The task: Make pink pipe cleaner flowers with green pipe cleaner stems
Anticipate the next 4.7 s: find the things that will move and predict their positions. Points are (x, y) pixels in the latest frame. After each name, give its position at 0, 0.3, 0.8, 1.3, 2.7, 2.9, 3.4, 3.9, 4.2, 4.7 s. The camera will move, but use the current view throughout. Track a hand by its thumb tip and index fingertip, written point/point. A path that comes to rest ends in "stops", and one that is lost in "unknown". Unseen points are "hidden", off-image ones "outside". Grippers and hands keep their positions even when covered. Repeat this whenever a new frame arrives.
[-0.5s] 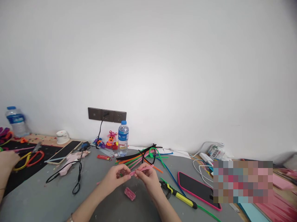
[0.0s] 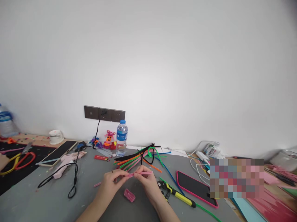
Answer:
pink pipe cleaner: (136, 174) (136, 174) (136, 174) (131, 180) (127, 176) (127, 176) (130, 177) stops
left hand: (128, 176)/(129, 176) (126, 174)/(127, 176) (129, 176)/(129, 171) (129, 175)/(126, 177) (129, 176)/(123, 177) (129, 175)/(123, 178) (133, 187)/(126, 187) (133, 190)/(127, 188) (133, 189)/(127, 187) (133, 187)/(129, 189)
right hand: (134, 174)/(137, 176) (134, 175)/(136, 176) (134, 174)/(136, 176) (129, 179)/(131, 185) (131, 176)/(133, 179) (132, 175)/(134, 177) (129, 181)/(129, 181) stops

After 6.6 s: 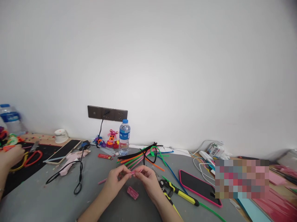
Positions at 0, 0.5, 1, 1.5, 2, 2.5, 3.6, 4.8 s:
pink pipe cleaner: (133, 173) (133, 171) (134, 170) (130, 172) (129, 171) (130, 173) (129, 173) (131, 186)
left hand: (131, 174)/(131, 178) (129, 169)/(128, 163) (133, 173)/(133, 175) (133, 172)/(134, 180) (131, 170)/(131, 174) (131, 174)/(132, 179) (131, 172)/(131, 182) (135, 183)/(127, 195)
right hand: (136, 173)/(136, 173) (137, 170)/(138, 173) (138, 171)/(139, 177) (136, 177)/(134, 181) (135, 176)/(130, 175) (135, 176)/(135, 181) (136, 173)/(134, 173) (132, 187)/(131, 181)

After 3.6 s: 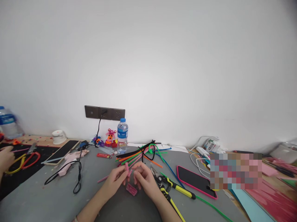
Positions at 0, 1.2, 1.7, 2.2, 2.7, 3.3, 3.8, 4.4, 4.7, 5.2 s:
pink pipe cleaner: (128, 171) (129, 183) (131, 180) (132, 175) (131, 175) (131, 175) (130, 175) stops
left hand: (130, 170)/(129, 179) (133, 180)/(126, 192) (133, 178)/(127, 190) (132, 177)/(128, 185) (129, 175)/(130, 183) (129, 175)/(125, 185) (130, 174)/(125, 185) (130, 174)/(128, 184) (130, 174)/(129, 184) (130, 173)/(129, 177)
right hand: (135, 171)/(132, 170) (130, 184)/(130, 178) (132, 178)/(132, 176) (132, 173)/(132, 175) (133, 173)/(134, 175) (133, 172)/(133, 173) (132, 173)/(130, 173) (130, 176)/(130, 175) (131, 174)/(131, 175) (133, 170)/(133, 174)

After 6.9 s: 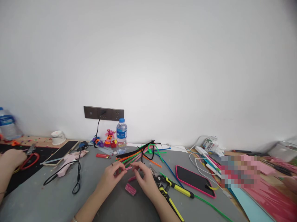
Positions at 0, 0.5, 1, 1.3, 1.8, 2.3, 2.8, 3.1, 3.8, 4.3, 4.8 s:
pink pipe cleaner: (132, 179) (132, 179) (132, 179) (132, 179) (133, 178) (133, 180) (129, 169) stops
pink pipe cleaner: (126, 169) (129, 167) (132, 169) (140, 162) (146, 160) (145, 162) (141, 169) (141, 168) (142, 169) (141, 172) (140, 169)
left hand: (125, 169)/(124, 172) (126, 169)/(127, 172) (128, 172)/(130, 177) (124, 166)/(125, 174) (128, 178)/(130, 180) (127, 179)/(130, 182) (128, 171)/(126, 171) (128, 170)/(127, 166) (127, 169)/(126, 168) stops
right hand: (135, 170)/(130, 166) (142, 162)/(141, 165) (133, 169)/(131, 172) (141, 160)/(139, 164) (147, 158)/(145, 163) (143, 160)/(143, 164) (133, 168)/(134, 169) (134, 166)/(135, 170) (133, 167)/(134, 171) (131, 170)/(133, 172) (133, 170)/(133, 173)

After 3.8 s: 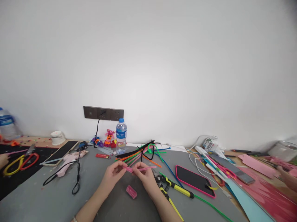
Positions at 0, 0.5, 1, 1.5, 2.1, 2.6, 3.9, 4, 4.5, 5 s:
pink pipe cleaner: (129, 170) (129, 170) (128, 170) (129, 173) (129, 173) (130, 174) stops
pink pipe cleaner: (141, 169) (141, 172) (140, 169) (138, 169) (138, 168) (137, 167) (138, 168) (138, 168) (135, 170) (133, 174)
left hand: (127, 169)/(126, 168) (126, 168)/(126, 169) (126, 168)/(125, 167) (126, 170)/(127, 169) (126, 169)/(127, 169) (127, 170)/(127, 169) (128, 172)/(128, 171) (128, 171)/(129, 171) (129, 171)/(127, 177) (134, 186)/(130, 190)
right hand: (133, 167)/(134, 171) (131, 170)/(133, 172) (133, 170)/(132, 173) (134, 173)/(133, 177) (133, 173)/(134, 174) (132, 174)/(132, 178) (132, 169)/(133, 170) (131, 171)/(133, 172) (132, 171)/(131, 172) (131, 175)/(132, 175)

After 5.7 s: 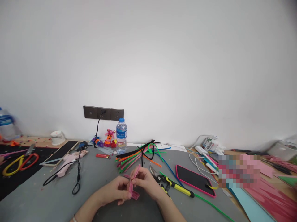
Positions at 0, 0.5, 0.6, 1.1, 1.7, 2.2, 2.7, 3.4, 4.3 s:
pink pipe cleaner: (132, 179) (132, 178) (132, 177) (131, 177) (130, 176) (131, 174) (130, 177) (126, 167) (130, 177)
left hand: (134, 196)/(129, 198) (132, 174)/(132, 192) (132, 174)/(130, 191) (131, 176)/(122, 188) (129, 171)/(124, 184) (131, 172)/(130, 175) (130, 177)/(129, 180) (127, 165)/(126, 169) (135, 180)/(133, 185)
right hand: (131, 182)/(132, 180) (132, 175)/(137, 175) (133, 175)/(137, 174) (131, 177)/(134, 175) (131, 174)/(133, 176) (131, 174)/(134, 177) (130, 179)/(133, 181) (131, 173)/(134, 173) (133, 174)/(133, 175)

